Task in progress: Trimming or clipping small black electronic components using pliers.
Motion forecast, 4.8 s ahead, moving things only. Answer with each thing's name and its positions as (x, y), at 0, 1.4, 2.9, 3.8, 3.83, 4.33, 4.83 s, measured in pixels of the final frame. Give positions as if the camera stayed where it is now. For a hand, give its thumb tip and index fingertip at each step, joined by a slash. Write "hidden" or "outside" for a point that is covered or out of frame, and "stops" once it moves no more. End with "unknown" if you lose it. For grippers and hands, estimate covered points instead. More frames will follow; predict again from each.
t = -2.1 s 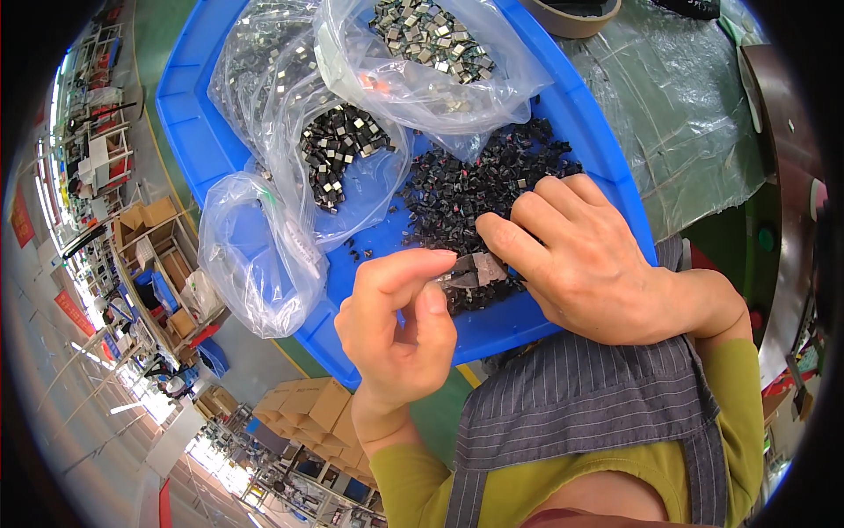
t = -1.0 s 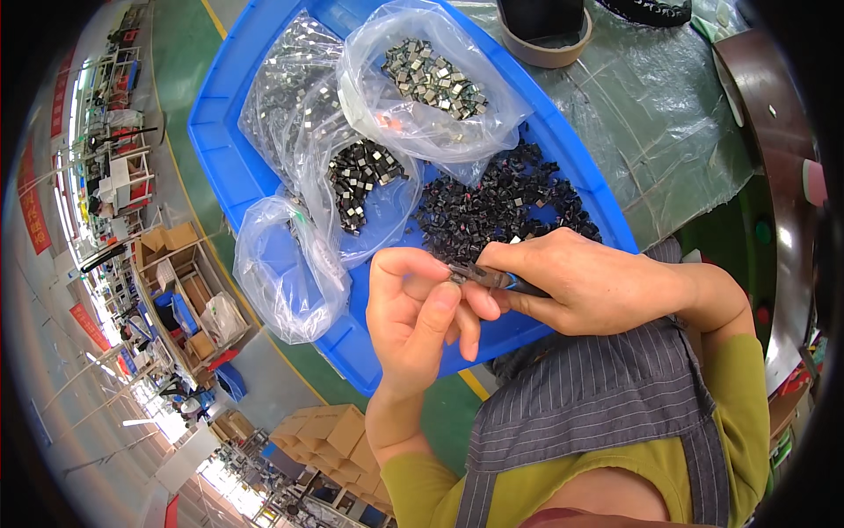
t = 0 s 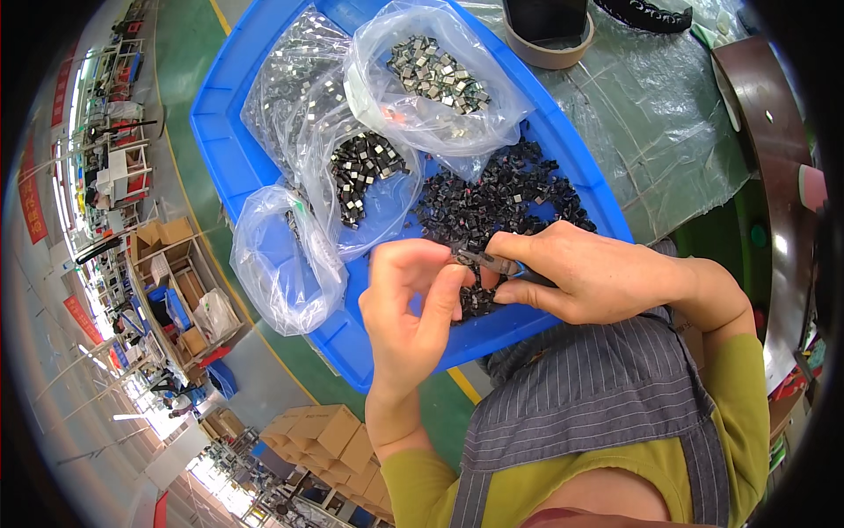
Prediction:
cutting pliers with black and blue handles: (501, 265) (547, 236) (565, 242) (505, 244) (504, 243) (514, 239) (520, 238)
left hand: (453, 264)/(436, 243) (468, 265)/(454, 261) (397, 166)/(389, 160) (460, 257)/(447, 219) (463, 257)/(447, 218) (480, 258)/(459, 213) (475, 256)/(473, 206)
right hand: (504, 298)/(502, 277) (518, 264)/(510, 224) (550, 265)/(536, 225) (514, 265)/(492, 233) (513, 265)/(491, 233) (513, 271)/(493, 228) (521, 267)/(511, 236)

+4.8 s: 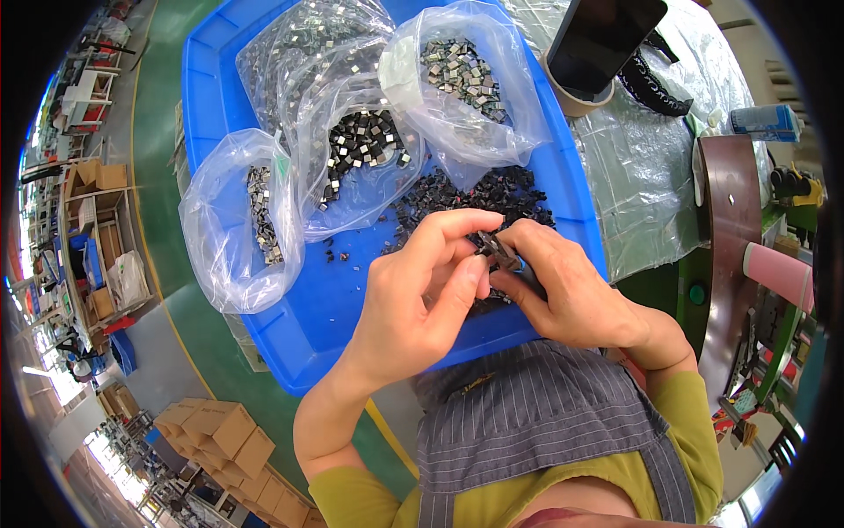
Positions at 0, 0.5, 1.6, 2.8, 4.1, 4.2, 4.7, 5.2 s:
cutting pliers with black and blue handles: (505, 255) (489, 274) (480, 279) (468, 269) (470, 268) (469, 268) (469, 271) (461, 268)
small black electronic component: (481, 248) (464, 262) (453, 269) (442, 254) (434, 266) (434, 266) (433, 270) (429, 265)
left hand: (470, 261)/(481, 211) (459, 270)/(479, 241) (450, 271)/(451, 206) (426, 242)/(457, 234) (421, 254)/(436, 243) (418, 254)/(434, 244) (418, 258)/(433, 248) (414, 253)/(424, 246)
right hand: (498, 283)/(499, 251) (482, 299)/(498, 278) (493, 317)/(492, 297) (481, 290)/(493, 265) (503, 266)/(492, 236) (502, 267)/(493, 238) (501, 269)/(492, 236) (495, 267)/(481, 218)

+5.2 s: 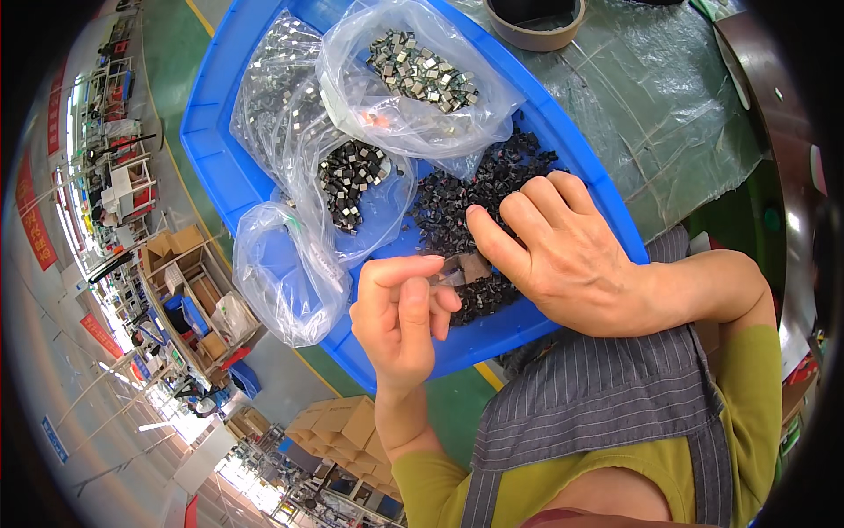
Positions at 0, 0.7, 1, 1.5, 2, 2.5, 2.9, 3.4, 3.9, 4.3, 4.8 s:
cutting pliers with black and blue handles: (475, 267) (476, 271) (472, 273) (478, 261) (479, 263) (489, 265) (496, 263) (494, 255) (489, 260) (488, 260) (486, 268)
small black electronic component: (433, 279) (432, 279) (430, 273) (424, 269) (427, 273) (396, 282) (423, 263) (434, 273) (435, 274) stops
left hand: (412, 274)/(425, 260) (416, 270)/(431, 259) (415, 272)/(419, 249) (419, 284)/(399, 265) (418, 278)/(421, 250) (359, 277)/(389, 267) (398, 267)/(417, 240) (427, 286)/(423, 246) (423, 283)/(422, 250) (427, 286)/(423, 250) (428, 286)/(428, 256)
right hand: (516, 253)/(480, 210) (515, 258)/(497, 224) (504, 262)/(483, 233) (510, 257)/(496, 238) (516, 257)/(504, 243) (507, 273)/(499, 253) (509, 289)/(499, 256) (540, 256)/(487, 217) (522, 252)/(493, 220) (520, 251)/(494, 218) (522, 263)/(501, 244)

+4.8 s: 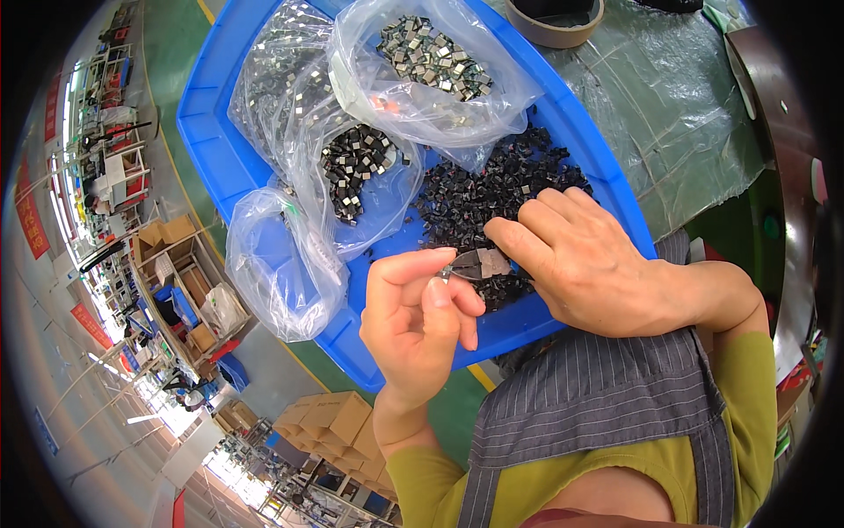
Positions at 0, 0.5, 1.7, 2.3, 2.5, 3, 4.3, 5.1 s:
cutting pliers with black and blue handles: (494, 263) (495, 256) (494, 258) (500, 271) (500, 270) (495, 256) (511, 275) (511, 271)
small black electronic component: (446, 272) (449, 266) (450, 270) (450, 269) (451, 268) (450, 266) (470, 278) (470, 274)
left hand: (436, 279)/(437, 247) (440, 274)/(438, 242) (451, 277)/(442, 242) (441, 279)/(443, 245) (444, 277)/(447, 244) (453, 279)/(437, 239) (462, 284)/(435, 209) (458, 269)/(464, 268)
right hand: (531, 258)/(512, 238) (529, 254)/(511, 228) (531, 255)/(520, 238) (516, 294)/(518, 267) (515, 303)/(508, 273) (530, 254)/(516, 234) (522, 321)/(509, 291) (520, 311)/(512, 277)

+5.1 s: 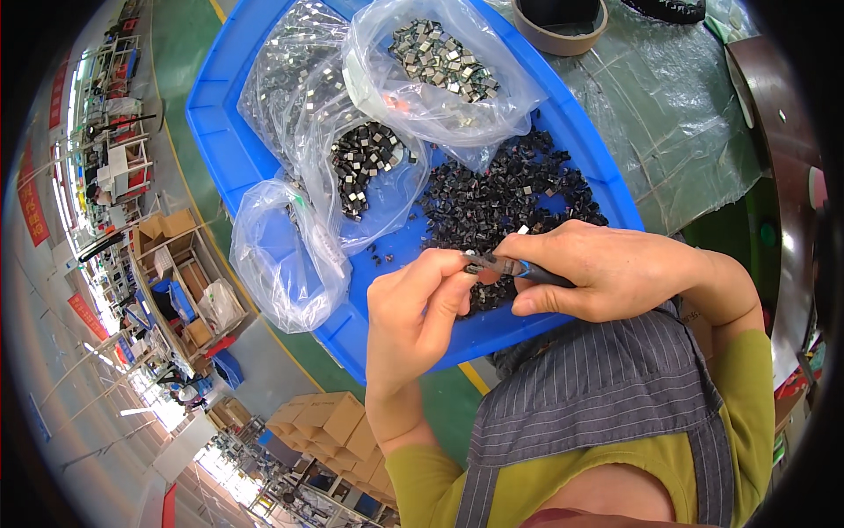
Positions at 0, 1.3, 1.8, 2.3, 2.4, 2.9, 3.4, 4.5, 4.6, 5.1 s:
cutting pliers with black and blue handles: (512, 267) (519, 230) (529, 209) (514, 247) (517, 248) (515, 241) (507, 247) (501, 246) (505, 241) (494, 252)
small black electronic component: (472, 268) (484, 259) (505, 258) (467, 254) (468, 253) (455, 247) (454, 256) (444, 250) (451, 257) (448, 260)
left hand: (461, 263)/(466, 262) (456, 254)/(464, 228) (496, 265)/(491, 243) (457, 265)/(456, 230) (455, 266)/(455, 231) (449, 260)/(441, 228) (453, 267)/(440, 227) (440, 258)/(438, 220) (439, 263)/(433, 229) (439, 261)/(438, 248)
right hand: (520, 305)/(512, 273) (522, 281)/(512, 263) (521, 257)/(525, 247) (524, 287)/(512, 264) (524, 290)/(513, 266) (529, 263)/(518, 230) (538, 245)/(513, 216) (531, 254)/(526, 239) (532, 256)/(527, 240) (528, 244)/(505, 217)

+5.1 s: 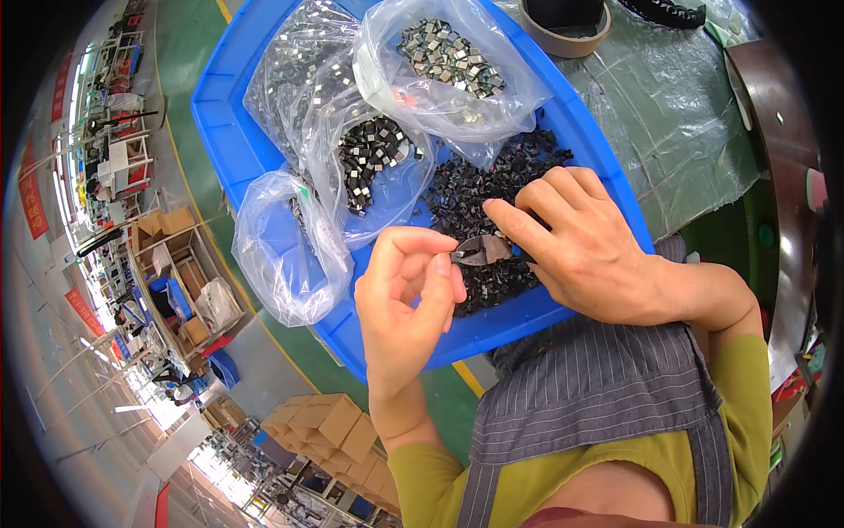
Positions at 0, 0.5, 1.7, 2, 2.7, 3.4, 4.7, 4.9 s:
cutting pliers with black and blue handles: (497, 248) (500, 243) (541, 238) (535, 219) (511, 231) (529, 233) (516, 256) (510, 270)
small black electronic component: hidden hidden hidden hidden (445, 231) (493, 238) (488, 264) (472, 270)
left hand: (443, 255)/(442, 242) (452, 256)/(447, 241) (394, 154)/(389, 143) (412, 145)/(404, 137) (435, 239)/(421, 226) (485, 252)/(471, 229) (477, 271)/(464, 212) (468, 277)/(450, 243)
right hand: (531, 241)/(508, 214) (528, 250)/(524, 233) (530, 259)/(522, 231) (533, 248)/(522, 223) (508, 258)/(489, 224) (517, 253)/(494, 216) (522, 293)/(516, 273) (523, 307)/(517, 286)

